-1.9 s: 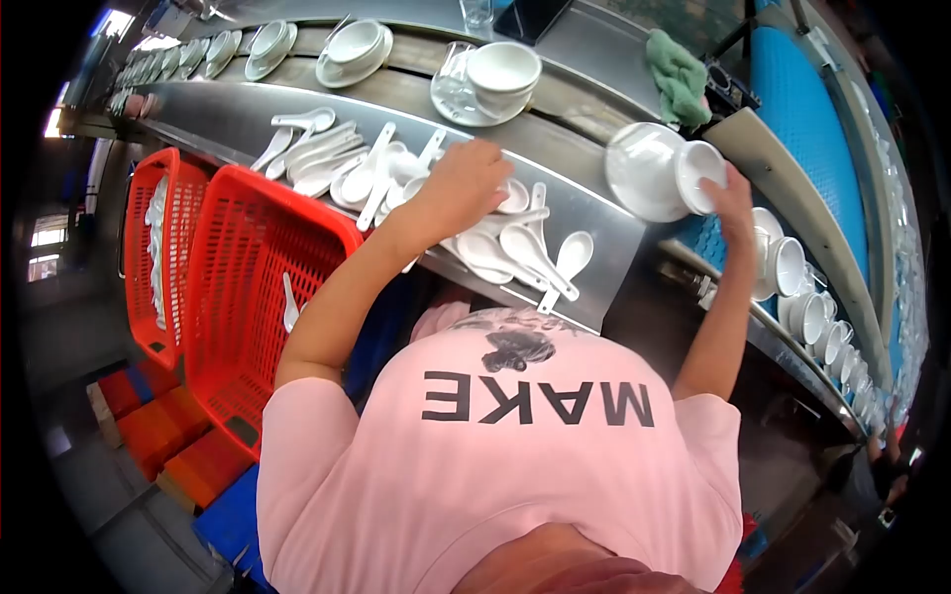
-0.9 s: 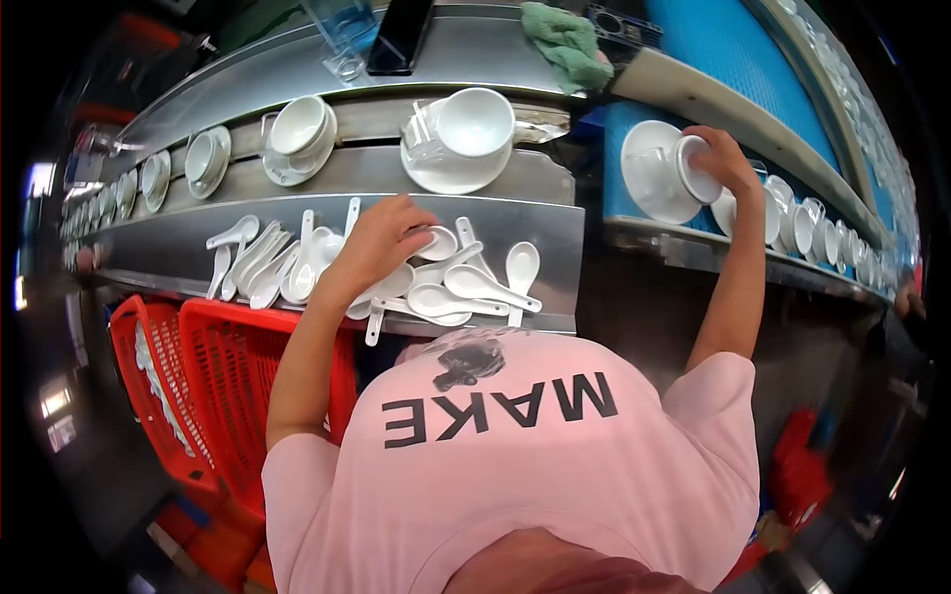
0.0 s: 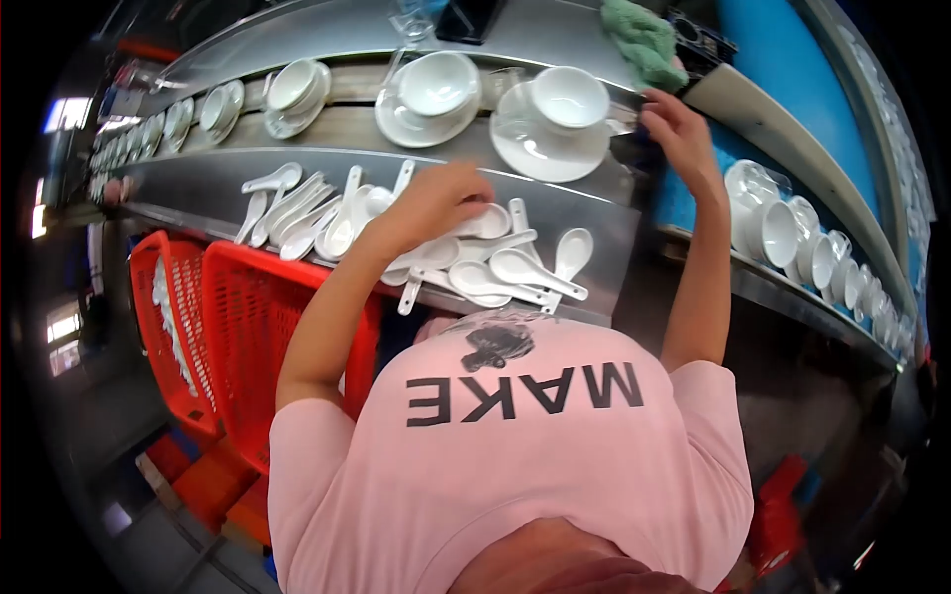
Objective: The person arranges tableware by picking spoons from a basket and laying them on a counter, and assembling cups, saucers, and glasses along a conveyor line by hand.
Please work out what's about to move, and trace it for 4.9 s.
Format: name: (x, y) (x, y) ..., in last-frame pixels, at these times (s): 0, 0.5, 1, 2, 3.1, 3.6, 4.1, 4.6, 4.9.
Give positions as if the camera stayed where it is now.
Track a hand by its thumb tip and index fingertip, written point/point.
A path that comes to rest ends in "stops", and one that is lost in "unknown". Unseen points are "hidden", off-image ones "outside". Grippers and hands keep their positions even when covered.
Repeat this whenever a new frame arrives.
white cup and saucer set: (758, 215) (730, 201) (665, 172) (220, 113) stops
white cup and saucer set: hidden hidden (777, 224) (726, 198) (550, 134) (291, 105) stops
white cup and saucer set: hidden hidden hidden hidden (747, 209) (727, 194) (702, 184) (595, 149) (569, 134)
small clear glass: hidden hidden hidden hidden (561, 123) (520, 84) (520, 84) (520, 84) (381, 75)
white ceramic spoon: (475, 223) (330, 148) (313, 111) hidden hidden hidden hidden hidden hidden
white ceramic spoon: hidden (450, 213) (450, 213) (470, 217) (297, 120) hidden hidden hidden hidden
white ceramic spoon: hidden hidden hidden hidden (459, 205) (465, 206) (333, 145) (328, 119) hidden
left hand: (480, 208)/(483, 197) (302, 135)/(303, 132) (315, 128)/(311, 129) (474, 211)/(473, 199) (302, 137)/(300, 136) (456, 199)/(456, 184) (314, 141)/(314, 131) (308, 127)/(305, 126) (386, 90)/(374, 72)
right hand: (648, 115)/(646, 93) (751, 231)/(771, 215) (716, 191)/(721, 166) (769, 213)/(788, 210) (642, 139)/(635, 116) (781, 181)/(792, 169) (736, 203)/(746, 185) (651, 152)/(652, 128) (636, 135)/(634, 113)

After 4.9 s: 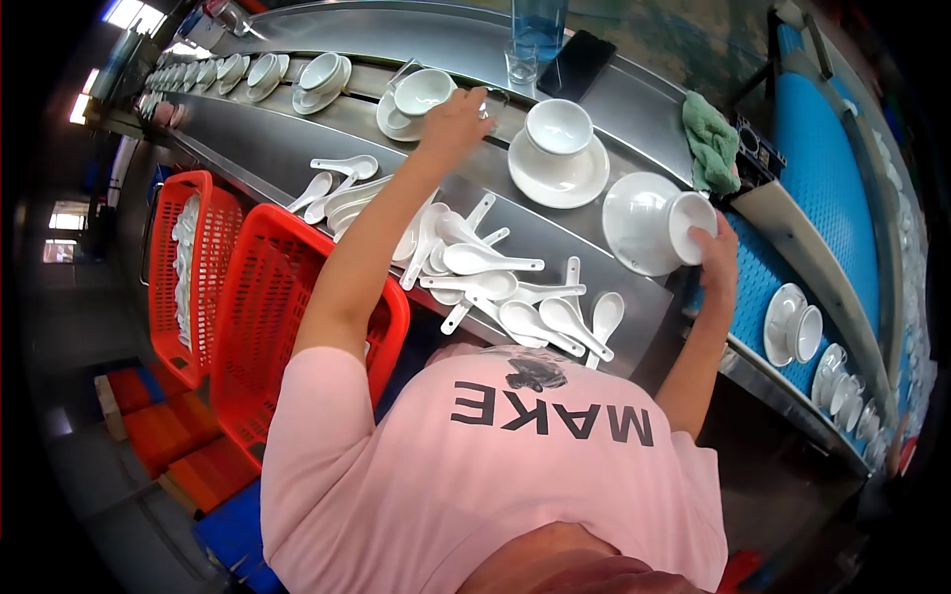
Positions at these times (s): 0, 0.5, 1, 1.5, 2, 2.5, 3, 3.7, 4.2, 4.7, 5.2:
white cup and saucer set: (657, 223) (634, 202) (301, 88) stops
white cup and saucer set: (791, 324) (791, 324) (791, 324) (728, 279) (659, 217) (394, 115) stops
white cup and saucer set: hidden hidden hidden (800, 342) (800, 342) (800, 342) (758, 310) (646, 228) (603, 203) (388, 95) (388, 95)
white cup and saucer set: hidden hidden hidden hidden hidden hidden (804, 369) (804, 369) (804, 369) (804, 369) (772, 320)
small clear glass: (492, 104) (487, 126) (448, 118) (448, 118) hidden hidden hidden hidden hidden hidden hidden
small clear glass: hidden hidden hidden (733, 264) (616, 196) (600, 170) (600, 170) (499, 111) (479, 140) stops
white ceramic spoon: (346, 166) (346, 166) (360, 162) (403, 140) hidden hidden hidden hidden hidden hidden hidden
white ceramic spoon: (312, 190) (312, 190) (312, 190) (312, 190) (326, 199) (319, 144) (432, 132) hidden hidden hidden hidden
white ceramic spoon: hidden hidden hidden hidden hidden hidden hidden hidden hidden (364, 185) (381, 165)
left hand: (486, 118)/(479, 96) (479, 128)/(466, 113) (357, 157)/(359, 148) (385, 138)/(375, 141) (318, 191)/(318, 182) (299, 146)/(299, 121) (412, 135)/(407, 131) (509, 116)/(493, 82) (413, 140)/(413, 131) (351, 187)/(348, 183) (366, 168)/(360, 165)
right hand: (694, 228)/(696, 207) (677, 214)/(678, 188) (801, 278)/(814, 263) (764, 303)/(776, 285) (682, 227)/(682, 198) (812, 343)/(829, 334) (774, 323)/(786, 308) (678, 226)/(682, 199) (656, 196)/(653, 177) (820, 317)/(830, 310) (788, 341)/(795, 328)

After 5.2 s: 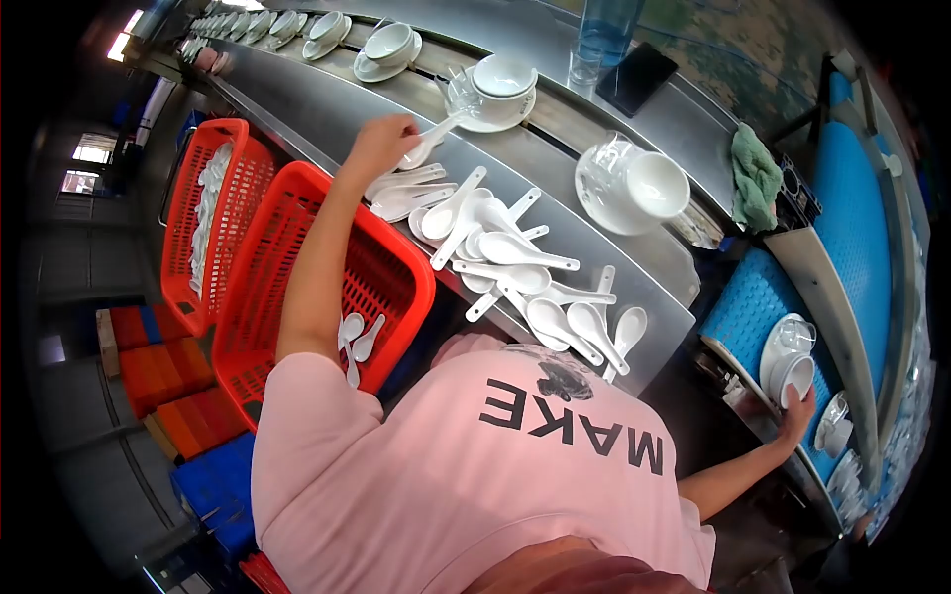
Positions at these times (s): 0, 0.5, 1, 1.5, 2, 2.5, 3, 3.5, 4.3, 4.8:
white cup and saucer set: (788, 361) (724, 279) (673, 223) (498, 84) stops
white cup and saucer set: (834, 425) (834, 425) (834, 425) (834, 425) (837, 410) (810, 367) (692, 232) (586, 134) stops
white cup and saucer set: hidden hidden hidden hidden hidden hidden (837, 440) (837, 440) (813, 402) (737, 276)
white ceramic spoon: (431, 141) (448, 95) hidden hidden hidden hidden hidden hidden hidden hidden
white ceramic spoon: hidden (401, 160) (404, 154) (482, 108) hidden hidden hidden hidden hidden hidden
white ceramic spoon: hidden hidden hidden hidden (414, 178) (423, 158) (518, 125) hidden hidden hidden
white ceramic spoon: hidden hidden hidden hidden hidden hidden hidden (378, 154) (524, 167) (514, 136)
left hand: (415, 141)/(410, 137) (382, 133)/(389, 126) (389, 159)/(389, 148) (450, 118)/(453, 103) (396, 179)/(399, 171) (404, 156)/(399, 153) (458, 126)/(463, 111) (366, 168)/(365, 163) (527, 167)/(524, 162) (406, 176)/(397, 152)
right hand: (795, 385)/(803, 374) (759, 300)/(766, 283) (712, 222)/(709, 210) (840, 400)/(843, 411) (822, 404)/(826, 404) (803, 380)/(814, 372) (711, 233)/(717, 206) (754, 245)/(752, 232) (818, 420)/(825, 413) (769, 304)/(778, 279)

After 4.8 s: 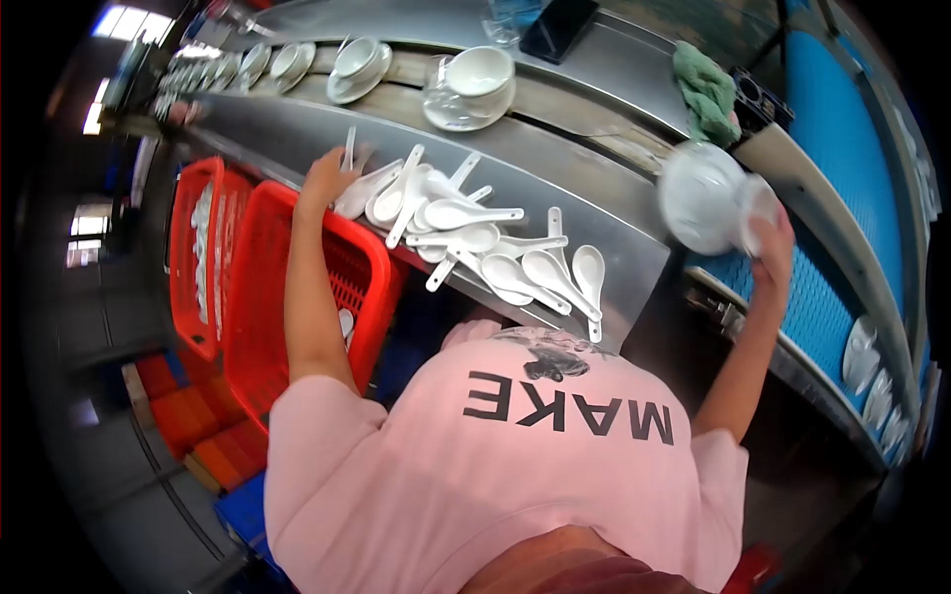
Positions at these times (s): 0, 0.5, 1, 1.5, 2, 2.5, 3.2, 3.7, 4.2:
white cup and saucer set: (713, 199) (568, 124) (319, 69) stops
white cup and saucer set: (862, 353) (862, 353) (862, 353) (839, 327) (794, 253) (539, 97) (408, 85) stops
small clear glass: hidden hidden hidden hidden (788, 235) (521, 88) (411, 87) (401, 87) (371, 93)
white ceramic spoon: (349, 151) (360, 151) (339, 146) (440, 139) hidden hidden hidden hidden hidden
white ceramic spoon: hidden hidden hidden hidden (366, 184) (370, 172) (445, 115) hidden hidden
left hand: (356, 171)/(346, 152) (350, 168)/(347, 158) (324, 154)/(322, 146) (433, 134)/(433, 131) (362, 174)/(361, 160) (356, 178)/(356, 173) (430, 115)/(428, 114) (408, 89)/(390, 79) (361, 177)/(355, 170)
right hand: (754, 218)/(759, 192) (612, 113)/(608, 92) (867, 340)/(876, 342) (846, 339)/(851, 337) (802, 276)/(811, 263) (587, 91)/(581, 67) (676, 208)/(667, 187) (639, 333)/(637, 325) (616, 271)/(616, 267)

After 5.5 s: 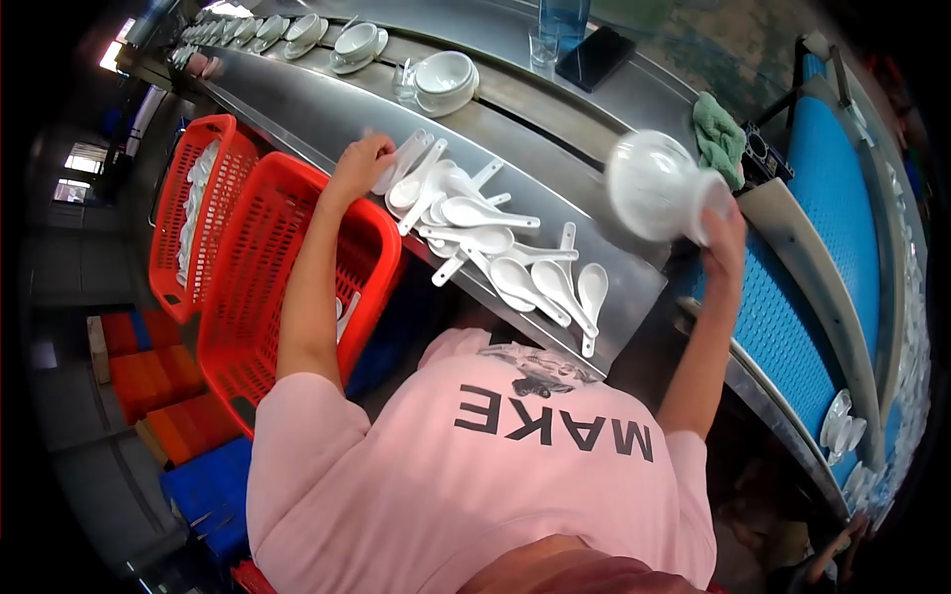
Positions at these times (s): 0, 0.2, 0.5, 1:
white cup and saucer set: (664, 187) (568, 125) (536, 120) (532, 116)
white ceramic spoon: (398, 160) (397, 162) (405, 143) (510, 116)
left hand: (392, 155)/(389, 151) (390, 153)/(385, 151) (394, 132)/(394, 126) (491, 120)/(495, 113)
right hand: (703, 210)/(711, 185) (612, 140)/(615, 115) (576, 133)/(581, 115) (761, 298)/(770, 286)

